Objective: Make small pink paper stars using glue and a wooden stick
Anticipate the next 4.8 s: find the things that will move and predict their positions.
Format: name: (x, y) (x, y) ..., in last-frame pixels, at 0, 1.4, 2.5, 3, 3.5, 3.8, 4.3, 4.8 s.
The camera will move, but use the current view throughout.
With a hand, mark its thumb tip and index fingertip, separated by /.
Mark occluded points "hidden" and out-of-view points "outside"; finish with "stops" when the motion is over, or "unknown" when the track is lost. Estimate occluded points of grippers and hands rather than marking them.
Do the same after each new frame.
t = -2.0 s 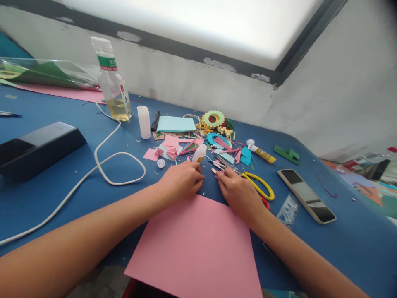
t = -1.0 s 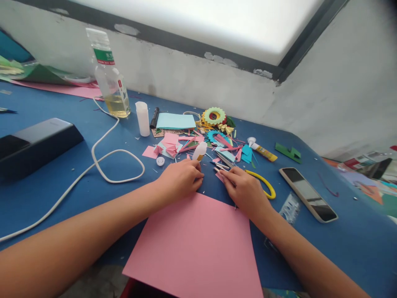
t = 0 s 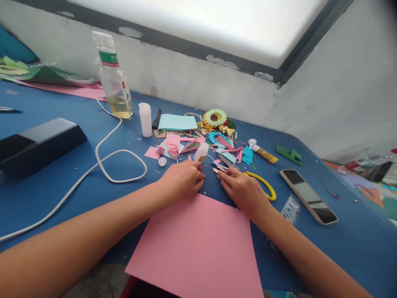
wooden craft stick: (216, 171) (213, 183) (228, 177) (232, 176) (230, 179) (230, 178) (233, 171) (223, 180)
left hand: (202, 181)/(202, 185) (202, 181)/(206, 172) (220, 176)/(222, 168) (214, 167)/(214, 169) (220, 178)/(213, 179) (217, 173)/(217, 177) (215, 188)/(214, 192) (115, 269)/(110, 260)
right hand: (222, 179)/(217, 173) (221, 187)/(212, 183) (235, 179)/(227, 183) (239, 180)/(230, 181) (239, 184)/(228, 185) (238, 183)/(226, 182) (240, 175)/(231, 176) (228, 184)/(222, 183)

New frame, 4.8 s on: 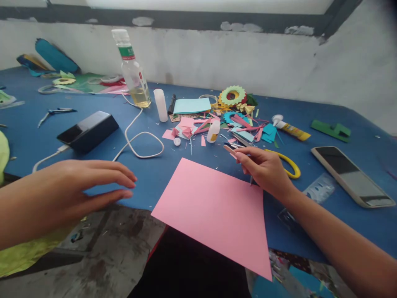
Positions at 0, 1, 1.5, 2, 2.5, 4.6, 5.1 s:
wooden craft stick: (231, 151) (230, 157) (230, 159) (234, 155) (233, 157) (238, 154) (247, 152)
left hand: (139, 196)/(137, 196) (223, 148)/(224, 155) (221, 151)/(222, 154) (224, 144)/(224, 150) (224, 150)/(229, 150) unknown
right hand: (236, 154)/(231, 155) (235, 161)/(231, 173) (234, 162)/(228, 176) (239, 161)/(233, 175) (237, 164)/(225, 169) (240, 164)/(235, 153) (241, 163)/(246, 150)

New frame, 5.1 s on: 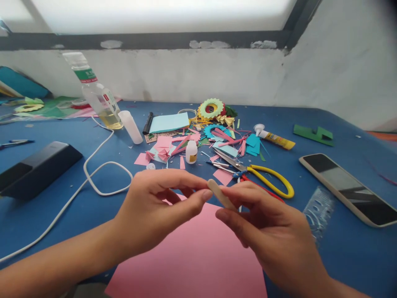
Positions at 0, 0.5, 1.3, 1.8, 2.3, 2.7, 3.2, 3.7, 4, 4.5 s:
wooden craft stick: (221, 195) (213, 198) (206, 201) (211, 197) (211, 192) (207, 200) (204, 201) (209, 194) (207, 197) (203, 197)
left hand: (207, 195)/(215, 194) (201, 196)/(204, 202) (199, 198)/(197, 204) (189, 187)/(185, 212) (188, 177)/(192, 175) (198, 197)/(200, 205) (196, 200)/(186, 210) (193, 204)/(186, 210) (188, 185)/(182, 211) (194, 195)/(201, 207)
right hand: (216, 211)/(217, 195) (209, 214)/(210, 204) (209, 210)/(201, 204) (215, 202)/(207, 206) (211, 205)/(207, 193) (205, 211)/(204, 202) (204, 210)/(203, 201) (209, 205)/(207, 196) (208, 207)/(206, 198) (208, 211)/(205, 203)

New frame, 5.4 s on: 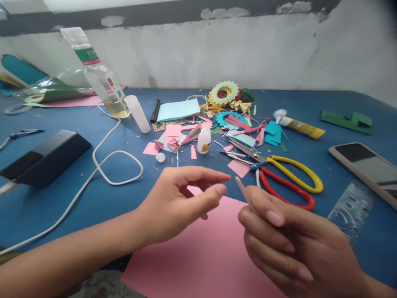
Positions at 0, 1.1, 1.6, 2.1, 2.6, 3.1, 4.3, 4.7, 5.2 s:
wooden craft stick: (244, 191) (231, 192) (231, 196) (236, 194) (257, 162) (249, 146) hidden (256, 185) (256, 185)
small white glue bottle with yellow label: (204, 141) (204, 141) (204, 141) (204, 141) (204, 141) (204, 141) (249, 186) (249, 200) (256, 214)
left hand: (226, 189)/(233, 182) (226, 185)/(231, 193) (216, 188)/(225, 199) (210, 181)/(213, 198) (173, 123)/(170, 110) (169, 126)/(169, 119) (260, 213)/(252, 185) (261, 229)/(266, 195) (266, 237)/(275, 203)
right hand: (256, 203)/(276, 221) (237, 199)/(221, 188) (235, 202)/(219, 187) (245, 206)/(226, 188) (258, 169)/(250, 154) (258, 153)/(249, 159) (271, 202)/(270, 194) (268, 198)/(272, 217) (304, 178)/(303, 197)

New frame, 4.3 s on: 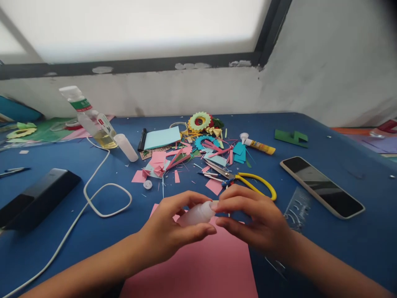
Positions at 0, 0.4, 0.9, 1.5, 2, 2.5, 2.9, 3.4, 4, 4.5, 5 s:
small white glue bottle with yellow label: (198, 214) (200, 222) (201, 228) (201, 231) (202, 229) (202, 227) (201, 227) (202, 234) (206, 244) (209, 230) (210, 230)
left hand: (216, 229)/(214, 208) (217, 241)/(220, 215) (218, 246)/(221, 222) (221, 252)/(220, 228) (220, 243)/(223, 233) (218, 238)/(224, 225) (218, 236)/(218, 223) (223, 247)/(223, 231) (227, 267)/(231, 240) (220, 236)/(221, 225) (218, 233)/(225, 226)
right hand: (218, 221)/(214, 216) (216, 218)/(221, 231) (233, 203)/(233, 216) (224, 204)/(225, 194) (228, 222)/(226, 230) (229, 224)/(220, 226) (235, 234)/(225, 231) (228, 233)/(227, 241) (233, 256)/(238, 261) (242, 219)/(251, 234) (229, 220)/(219, 224)

